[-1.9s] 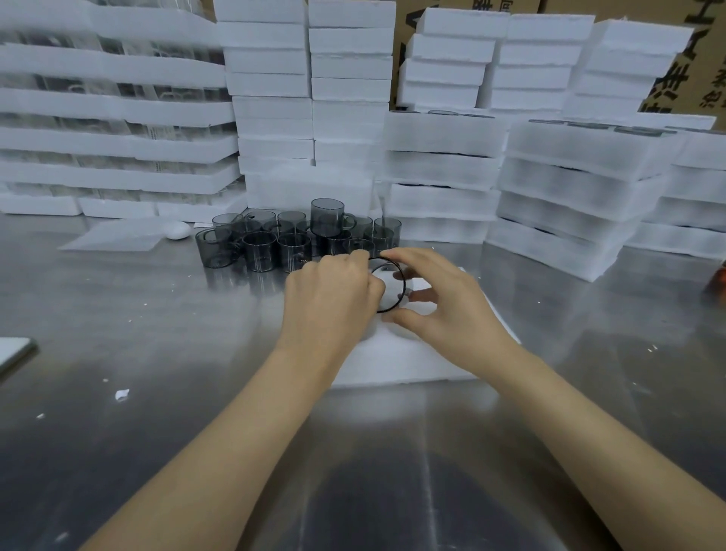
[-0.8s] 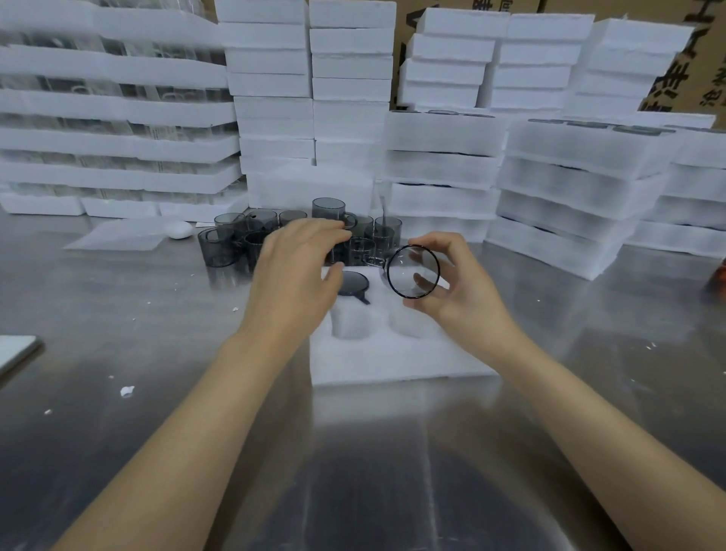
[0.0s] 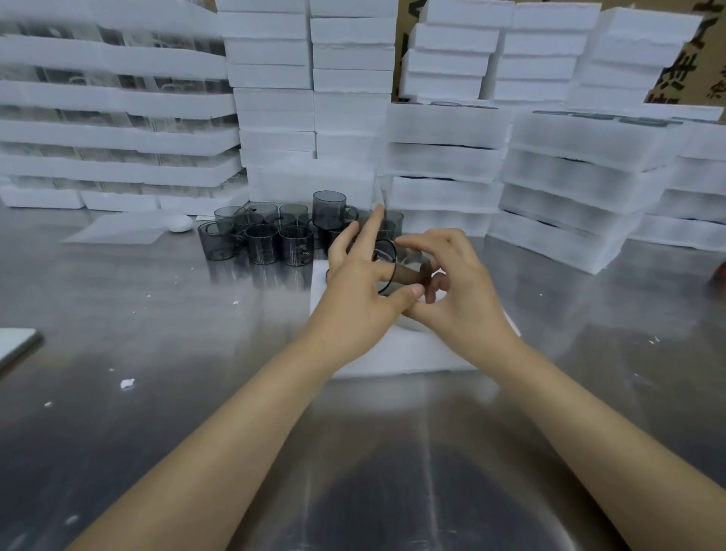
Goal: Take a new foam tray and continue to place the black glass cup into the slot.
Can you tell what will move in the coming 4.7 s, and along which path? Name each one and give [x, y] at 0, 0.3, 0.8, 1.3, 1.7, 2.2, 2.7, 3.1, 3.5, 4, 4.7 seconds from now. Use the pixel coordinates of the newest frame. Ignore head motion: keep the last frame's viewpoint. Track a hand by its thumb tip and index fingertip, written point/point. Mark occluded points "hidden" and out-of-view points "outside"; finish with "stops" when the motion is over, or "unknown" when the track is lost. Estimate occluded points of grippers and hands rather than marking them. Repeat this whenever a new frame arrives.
black glass cup: [399, 268] [405, 273] [411, 250] [404, 246] [419, 257] [462, 225] [402, 252] [404, 257] [405, 259] [401, 274] [402, 273]
left hand: [420, 287]/[434, 283] [416, 285]/[428, 292] [373, 267]/[379, 213] [393, 271]/[377, 271] [355, 249]/[353, 225] [344, 279]/[332, 252] [344, 274]/[340, 247] [346, 273]/[344, 248] [346, 273]/[345, 250] [346, 274]/[348, 253] [327, 275]/[340, 255]
right hand: [394, 293]/[397, 241] [392, 294]/[391, 245] [403, 285]/[422, 231] [400, 270]/[417, 207] [405, 266]/[428, 221] [473, 217]/[485, 208] [393, 265]/[396, 217] [394, 265]/[399, 223] [395, 265]/[402, 224] [390, 282]/[397, 257] [352, 258]/[362, 251]

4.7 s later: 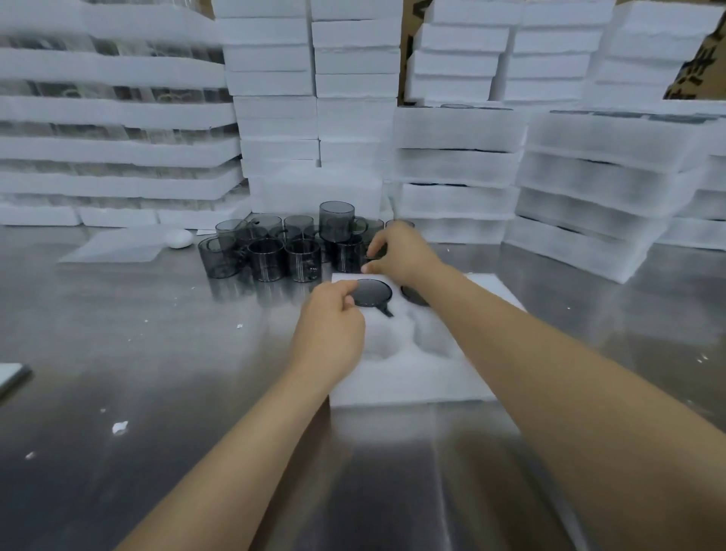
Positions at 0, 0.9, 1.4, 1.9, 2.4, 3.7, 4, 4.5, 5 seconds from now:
black glass cup: [375, 252] [442, 265] [437, 268] [423, 261] [503, 262] [463, 272] stops
black glass cup: [337, 220] [337, 220] [337, 220] [337, 220] [337, 220] [337, 220] [334, 219] [346, 193] [360, 246]
left hand: [339, 295]/[352, 271] [384, 300]/[404, 264] [381, 298]/[403, 263] [379, 296]/[405, 253] [369, 296]/[390, 240] [329, 295]/[329, 261] [334, 297]/[337, 263] [333, 295]/[328, 257] [333, 295]/[326, 262]
right hand: [363, 273]/[374, 265] [421, 294]/[449, 240] [423, 300]/[450, 265] [435, 290]/[427, 275] [477, 268]/[491, 263] [424, 246]/[450, 283] [345, 211]/[345, 201] [340, 209]/[345, 206] [352, 278]/[378, 267]

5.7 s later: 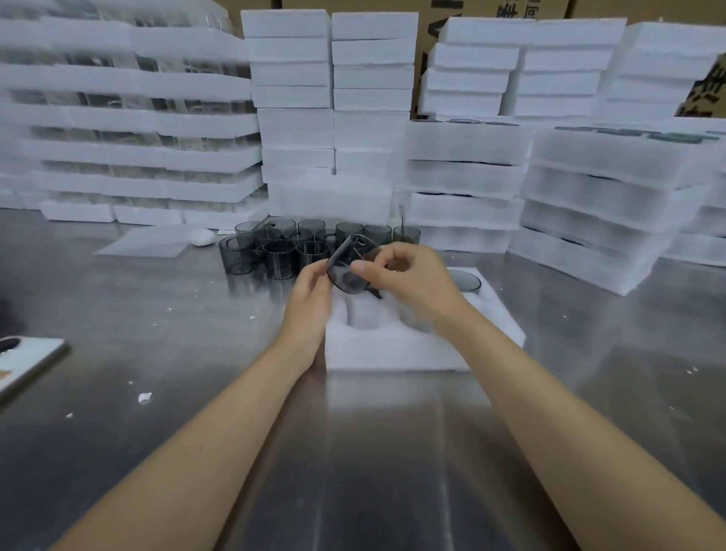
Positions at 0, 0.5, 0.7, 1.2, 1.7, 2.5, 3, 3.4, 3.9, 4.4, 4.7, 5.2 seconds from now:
black glass cup: [354, 264] [360, 299] [366, 297] [366, 307] [363, 312] [370, 310] stops
black glass cup: [406, 235] [406, 235] [406, 235] [406, 235] [406, 235] [399, 244] [401, 204] [435, 240] [434, 241] [432, 246] [413, 248] [413, 268]
left hand: [328, 277]/[338, 262] [328, 266]/[341, 261] [332, 269]/[345, 261] [344, 285]/[349, 264] [360, 287]/[357, 262] [359, 296]/[365, 265] [362, 295]/[366, 264] [361, 297]/[365, 265] [360, 296]/[365, 266] [361, 297]/[366, 267] [358, 260]/[359, 241] [393, 290]/[392, 233]
right hand: [350, 264]/[376, 278] [369, 294]/[358, 283] [365, 297]/[371, 278] [359, 320]/[366, 298] [361, 320]/[358, 297] [409, 251]/[401, 241] [408, 216]/[412, 216] [429, 253]/[436, 255] [417, 262]/[448, 214] [409, 267]/[439, 225] [390, 273]/[415, 223] [409, 256]/[395, 237]

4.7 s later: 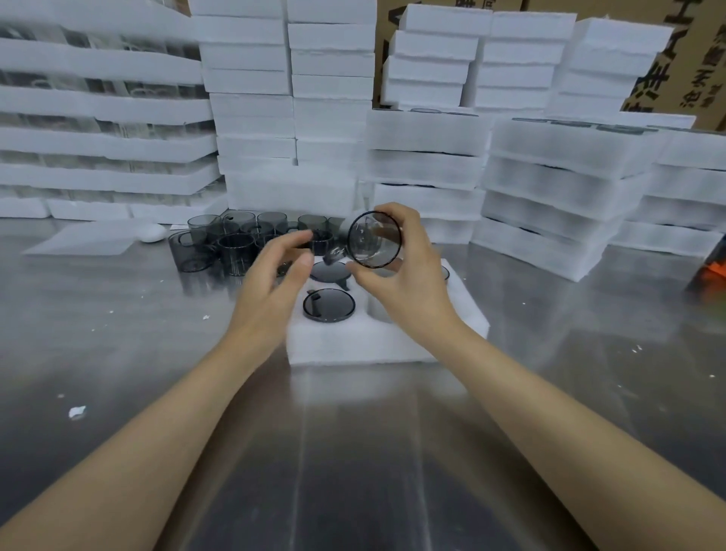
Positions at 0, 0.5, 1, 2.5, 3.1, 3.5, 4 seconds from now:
black glass cup: [371, 239] [372, 260] [374, 266] [371, 267] [364, 258] [350, 247] [367, 261]
left hand: [315, 253]/[317, 233] [353, 283]/[350, 224] [337, 279]/[347, 236] [326, 284]/[339, 230] [328, 270]/[331, 222] [318, 265]/[319, 224] [330, 274]/[335, 229]
right hand: [349, 265]/[373, 213] [369, 247]/[354, 228] [371, 247]/[352, 248] [367, 276]/[358, 262] [375, 237]/[371, 222] [516, 247]/[538, 264] [366, 248]/[360, 249]

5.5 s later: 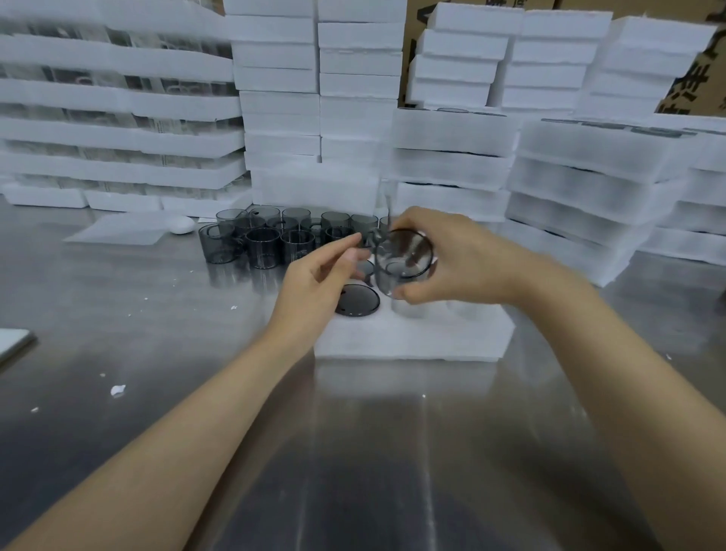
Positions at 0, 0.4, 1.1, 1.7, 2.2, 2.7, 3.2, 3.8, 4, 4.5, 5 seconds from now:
black glass cup: [403, 262] [414, 288] [412, 300] stops
black glass cup: [391, 228] [391, 228] [391, 228] [391, 228] [387, 220] [472, 181] [470, 219] [486, 286] [474, 291] [471, 295] [467, 304]
left hand: [350, 251]/[364, 234] [327, 253]/[346, 241] [329, 256]/[346, 251] [330, 285]/[342, 252] [330, 284]/[343, 252] [329, 284]/[346, 255] [328, 285]/[346, 261] stops
right hand: [394, 292]/[388, 242] [402, 305]/[397, 261] [374, 289]/[364, 264] [419, 209]/[417, 196] [396, 210]/[393, 223] [482, 185]/[471, 197] [445, 255]/[456, 194] [451, 266]/[481, 260] [452, 270]/[461, 242] [486, 269]/[473, 285] [461, 285]/[445, 277]

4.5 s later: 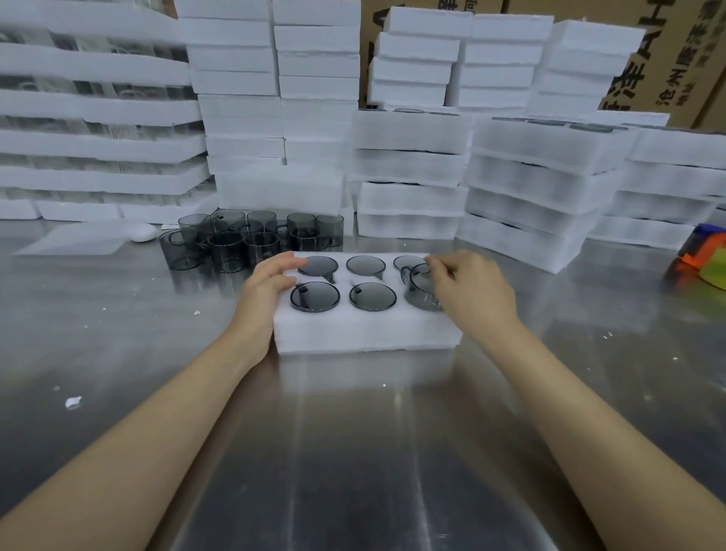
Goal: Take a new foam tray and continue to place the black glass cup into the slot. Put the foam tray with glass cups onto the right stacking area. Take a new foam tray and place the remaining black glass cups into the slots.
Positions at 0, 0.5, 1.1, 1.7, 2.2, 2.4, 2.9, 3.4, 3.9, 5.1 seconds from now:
white foam tray: [370, 301] [370, 301] [370, 301] [373, 297] [494, 260] [483, 255] stops
black glass cup: [366, 266] [366, 266] [366, 266] [372, 263] [506, 241] [491, 233] stops
black glass cup: [411, 264] [411, 264] [411, 264] [418, 262] [548, 256] [532, 244] stops
black glass cup: [315, 296] [315, 296] [315, 296] [322, 292] [448, 240] [440, 235] stops
black glass cup: [373, 296] [373, 296] [373, 296] [376, 292] [483, 253] [477, 245] stops
black glass cup: [427, 286] [426, 295] [427, 295] [494, 280] [537, 270] [528, 259] stops
white foam tray: [280, 191] [280, 191] [280, 191] [280, 191] [280, 191] [280, 191] [280, 191] [280, 191] [277, 186] [329, 272]
left hand: [290, 284]/[306, 262] [290, 284]/[308, 263] [282, 277]/[280, 254] [278, 277]/[287, 255] [278, 276]/[286, 255] [281, 276]/[290, 256] [320, 289]/[335, 284] [312, 283]/[327, 273] [322, 284]/[335, 283] [221, 256]/[244, 256]
right hand: [440, 261]/[430, 277] [420, 278]/[405, 271] [422, 261]/[432, 266] [374, 328]/[367, 299] [498, 285]/[473, 259] [498, 281]/[472, 251] [350, 296]/[367, 317] [333, 232]/[337, 246] [324, 212]/[331, 189] [398, 298]/[382, 290]

